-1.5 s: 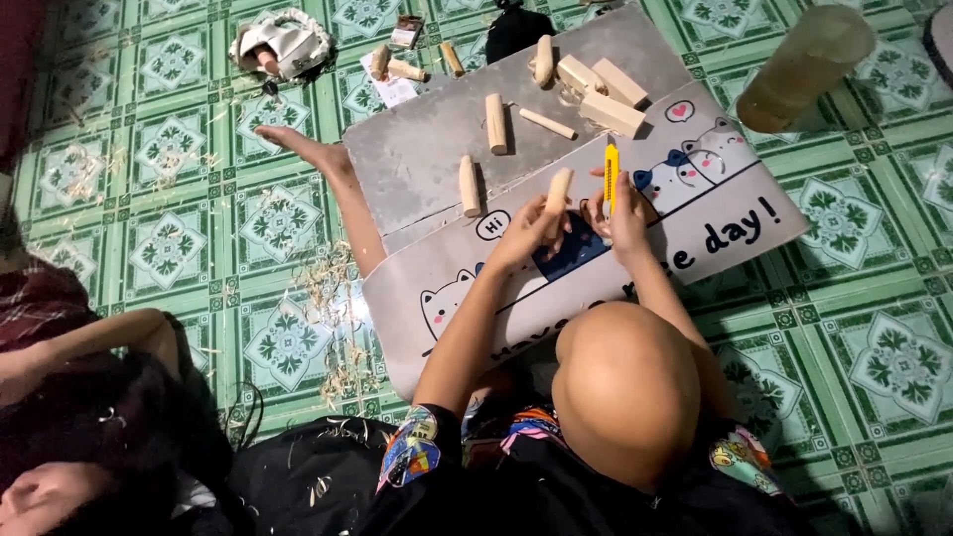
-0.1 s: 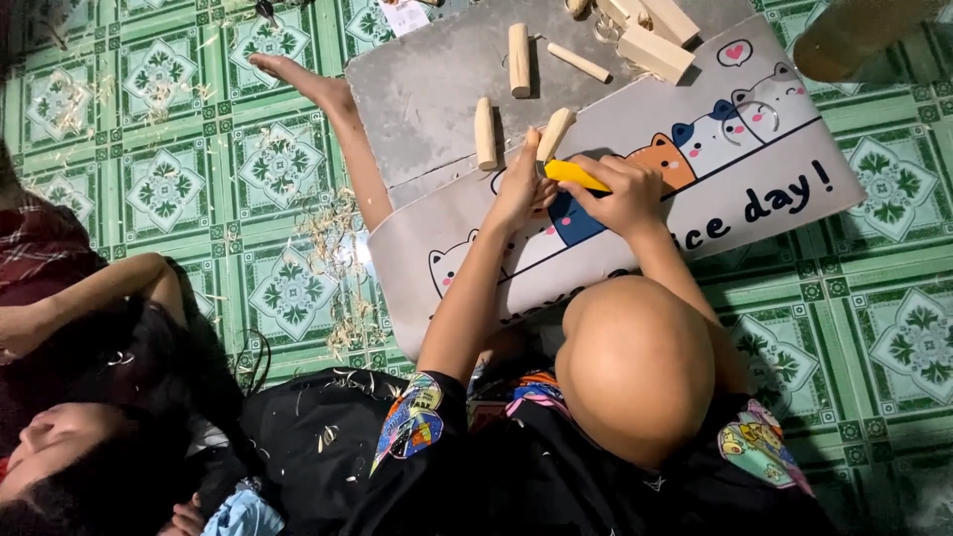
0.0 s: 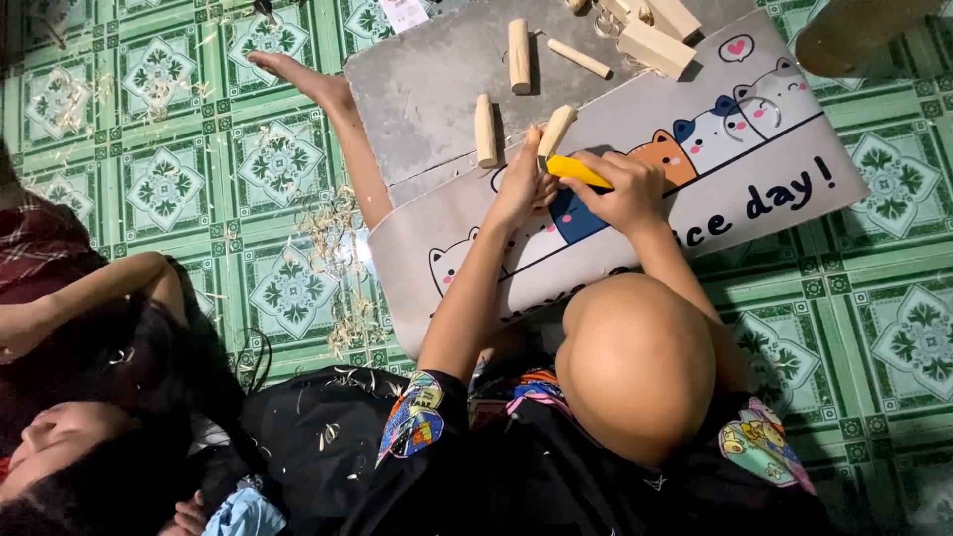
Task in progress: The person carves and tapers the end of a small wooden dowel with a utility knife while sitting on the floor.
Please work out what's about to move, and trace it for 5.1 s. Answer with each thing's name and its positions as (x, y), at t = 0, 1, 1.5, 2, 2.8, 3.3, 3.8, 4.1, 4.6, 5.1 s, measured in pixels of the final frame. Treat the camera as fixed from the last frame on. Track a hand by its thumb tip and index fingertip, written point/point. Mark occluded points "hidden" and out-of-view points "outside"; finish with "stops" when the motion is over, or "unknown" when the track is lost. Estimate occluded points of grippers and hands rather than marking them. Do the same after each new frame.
small tapered wooden dowel: (552, 138) (554, 152) (566, 135) (597, 164) (570, 149) (575, 151) (573, 150) (574, 148) (575, 150) (568, 156)
yellow utility knife: (578, 171) (629, 159) (617, 154) (650, 136) (603, 171) (625, 155) (602, 178) (607, 173) (619, 161) (671, 137)
left hand: (529, 124)/(553, 149) (545, 139)/(572, 120) (534, 139)/(552, 107) (587, 183)/(593, 161) (550, 150)/(573, 141) (558, 148)/(584, 139) (552, 146)/(575, 130) (556, 145)/(578, 131) (557, 151)/(579, 132) (571, 165)/(579, 143)
right hand: (565, 176)/(574, 155) (592, 163)/(615, 160) (580, 157)/(591, 154) (618, 154)/(614, 139) (589, 173)/(601, 149) (610, 155)/(628, 138) (585, 181)/(600, 160) (592, 177)/(604, 155) (601, 164)/(617, 145) (658, 136)/(666, 127)

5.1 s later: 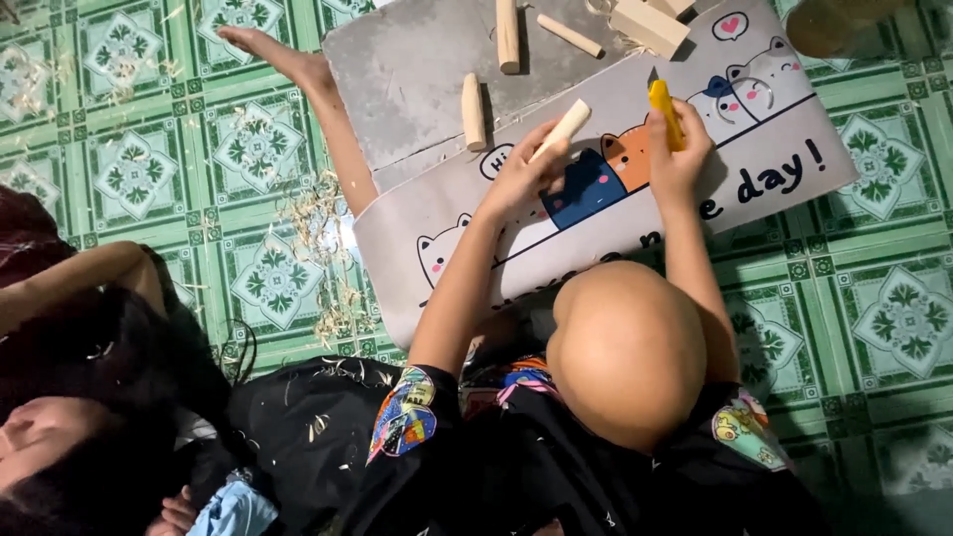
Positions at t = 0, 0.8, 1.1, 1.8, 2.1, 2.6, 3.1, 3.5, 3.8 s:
small tapered wooden dowel: (560, 134) (570, 135) (541, 122) (566, 137) (570, 140) (569, 134) (573, 130) (564, 139) (560, 146)
yellow utility knife: (666, 113) (591, 172) (606, 162) (597, 163) (607, 156) (609, 148) (614, 144) (661, 113) (600, 152)
left hand: (563, 143)/(571, 120) (568, 145)/(569, 133) (518, 114)/(535, 152) (548, 129)/(570, 122) (548, 136)/(570, 118) (549, 129)/(571, 114) (555, 126)/(580, 113) (549, 124)/(570, 132) (547, 129)/(564, 111)
right hand: (652, 112)/(660, 102) (582, 171)/(596, 145) (583, 166)/(608, 152) (580, 169)/(604, 161) (591, 157)/(614, 160) (595, 150)/(617, 156) (596, 146)/(620, 155) (643, 114)/(663, 110) (583, 159)/(602, 135)

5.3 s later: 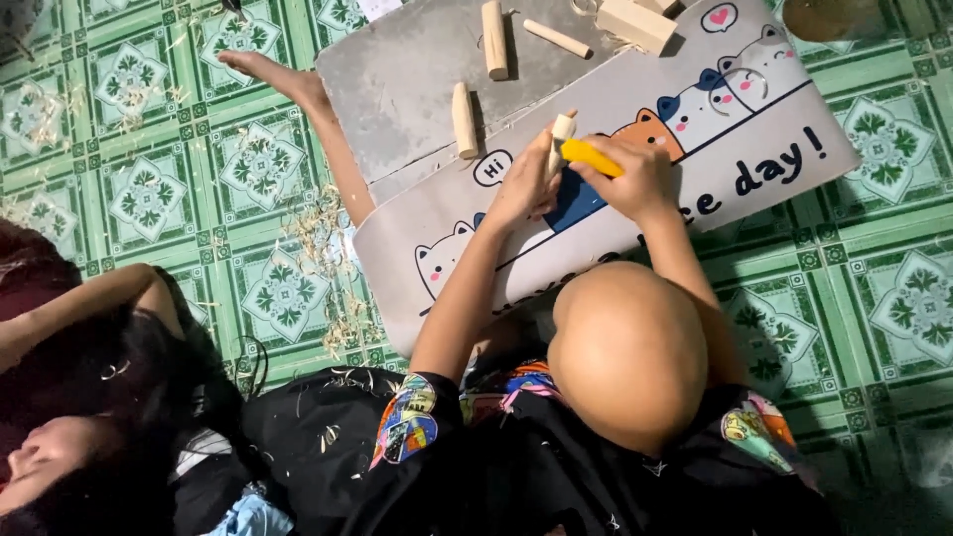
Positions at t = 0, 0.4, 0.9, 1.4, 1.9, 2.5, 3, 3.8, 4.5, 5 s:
left hand: (541, 128)/(565, 120) (546, 132)/(566, 116) (543, 132)/(563, 114) (545, 141)/(561, 118) (573, 159)/(562, 130) (571, 145)/(568, 126) (573, 139)/(567, 122) (585, 145)/(573, 123) (582, 148)/(570, 122) (560, 142)/(565, 119)
right hand: (571, 164)/(587, 139) (581, 154)/(594, 133) (582, 152)/(592, 130) (582, 153)/(596, 129) (576, 165)/(574, 141) (578, 165)/(580, 135) (581, 163)/(586, 134) (584, 160)/(587, 136) (586, 160)/(589, 136) (594, 152)/(600, 128)

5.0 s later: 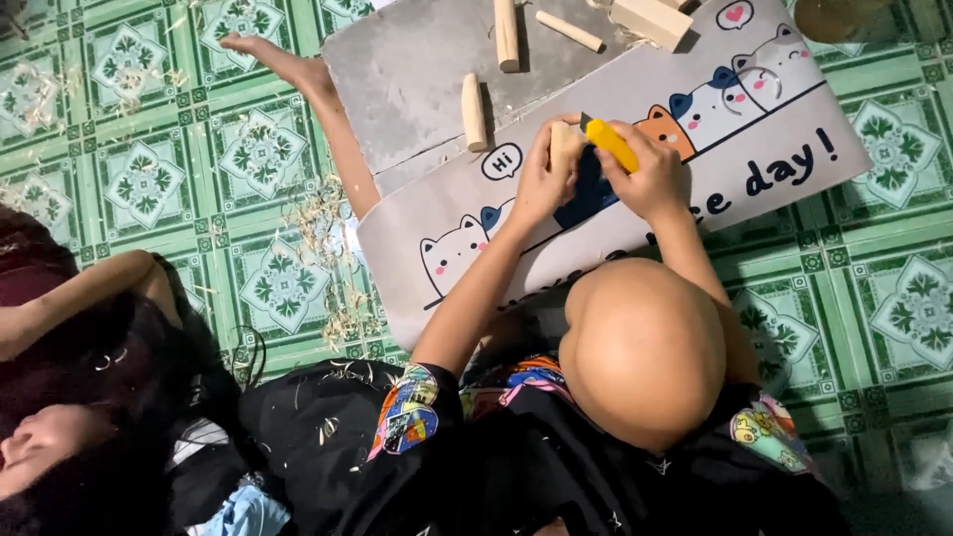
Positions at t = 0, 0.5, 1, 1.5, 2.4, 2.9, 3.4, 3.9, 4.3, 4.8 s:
small tapered wooden dowel: (561, 149) (559, 147) (558, 148) (558, 142) (567, 134) stops
yellow utility knife: (612, 144) (601, 154) stops
left hand: (566, 138)/(572, 115) (546, 130)/(561, 107) (546, 117)/(572, 102) (551, 137)/(557, 99) (551, 122)/(571, 112) (550, 120)/(571, 114) (547, 119)/(564, 104) stops
right hand: (600, 149)/(607, 126) (585, 159)/(604, 141) (585, 164)/(598, 149) (589, 159)/(601, 145) stops

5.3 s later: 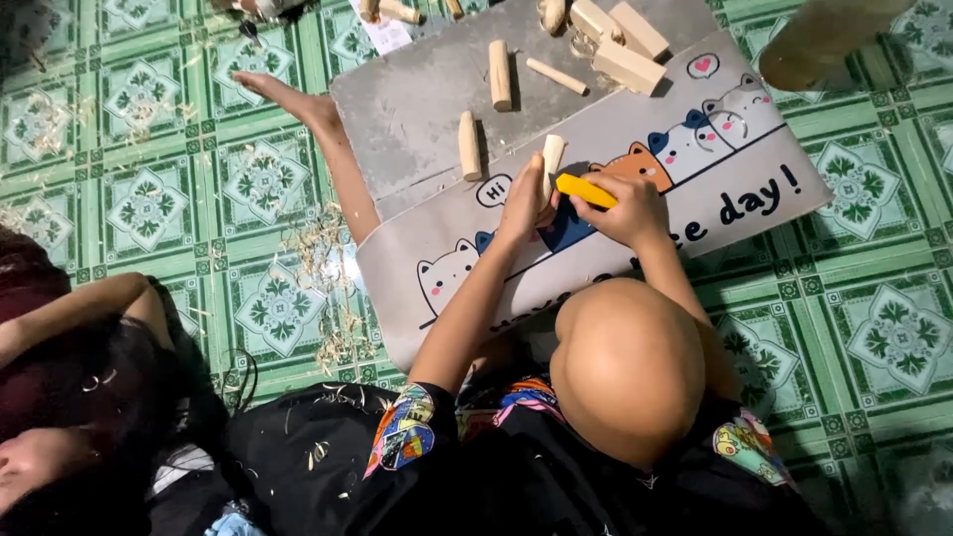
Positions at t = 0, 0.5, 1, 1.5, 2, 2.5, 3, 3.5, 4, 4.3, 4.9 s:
small tapered wooden dowel: (549, 168) (548, 172) (544, 170) (548, 174) (544, 172) (549, 175) (553, 177) (547, 171) (570, 192) (553, 173) (554, 172)
yellow utility knife: (585, 189) (587, 193) (583, 200) (588, 194) (582, 200) (587, 194) (610, 178) (578, 204) (617, 163) (585, 197) (584, 200)
left hand: (532, 155)/(551, 150) (532, 154)/(549, 154) (530, 155)/(542, 147) (532, 164)/(547, 152) (529, 162)/(546, 157) (535, 162)/(556, 159) (537, 162)/(560, 165) (530, 162)/(551, 160) (552, 178)/(571, 183) (538, 159)/(552, 145) (542, 159)/(561, 145)
right hand: (574, 194)/(584, 179) (570, 196)/(583, 181) (567, 202)/(581, 188) (572, 195)/(584, 179) (569, 199)/(580, 187) (572, 196)/(585, 178) (588, 176)/(607, 166) (563, 204)/(577, 193) (598, 165)/(616, 154) (568, 201)/(586, 186) (568, 201)/(581, 190)

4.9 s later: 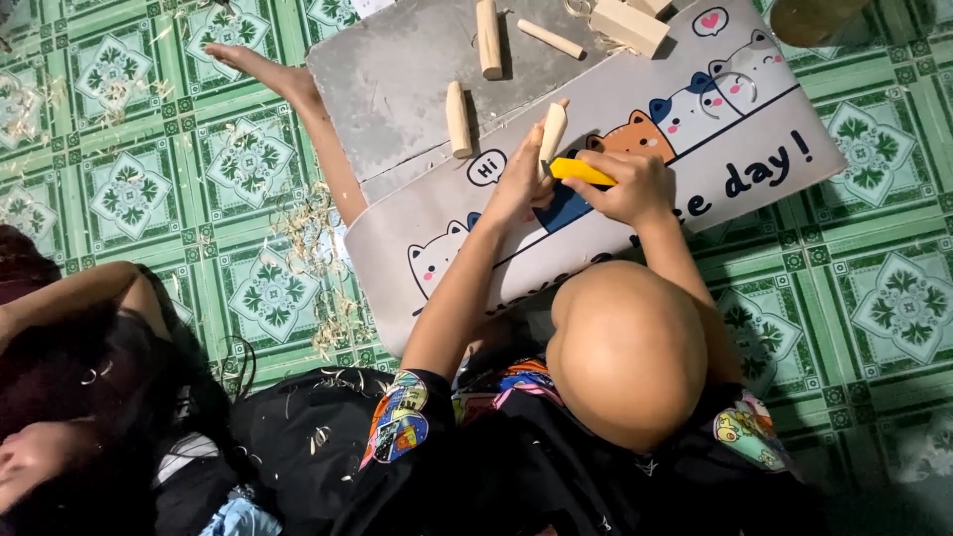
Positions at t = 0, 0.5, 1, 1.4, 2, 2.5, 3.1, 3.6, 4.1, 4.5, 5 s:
small tapered wooden dowel: (549, 141) (552, 142) (563, 160) (568, 158) (539, 130) (551, 121) (559, 128) (554, 133) (550, 123) (556, 128) (558, 134)
yellow utility knife: (582, 171) (587, 167) (656, 114) (624, 123) (598, 131) (587, 149) (588, 153) (677, 106) (572, 166) (578, 164) (623, 124)
left hand: (536, 127)/(557, 110) (537, 128)/(561, 115) (552, 143)/(574, 129) (543, 132)/(571, 122) (561, 141)/(565, 117) (529, 127)/(551, 126) (537, 133)/(555, 128) (524, 134)/(550, 131) (519, 122)/(554, 136) (523, 122)/(557, 140) (526, 128)/(555, 148)
right hand: (564, 173)/(579, 160) (569, 170)/(584, 152) (648, 108)/(648, 112) (595, 135)/(596, 129) (578, 141)/(583, 140) (576, 148)/(585, 139) (577, 158)/(592, 140) (667, 103)/(669, 98) (562, 168)/(575, 152) (567, 168)/(579, 149) (604, 135)/(621, 117)

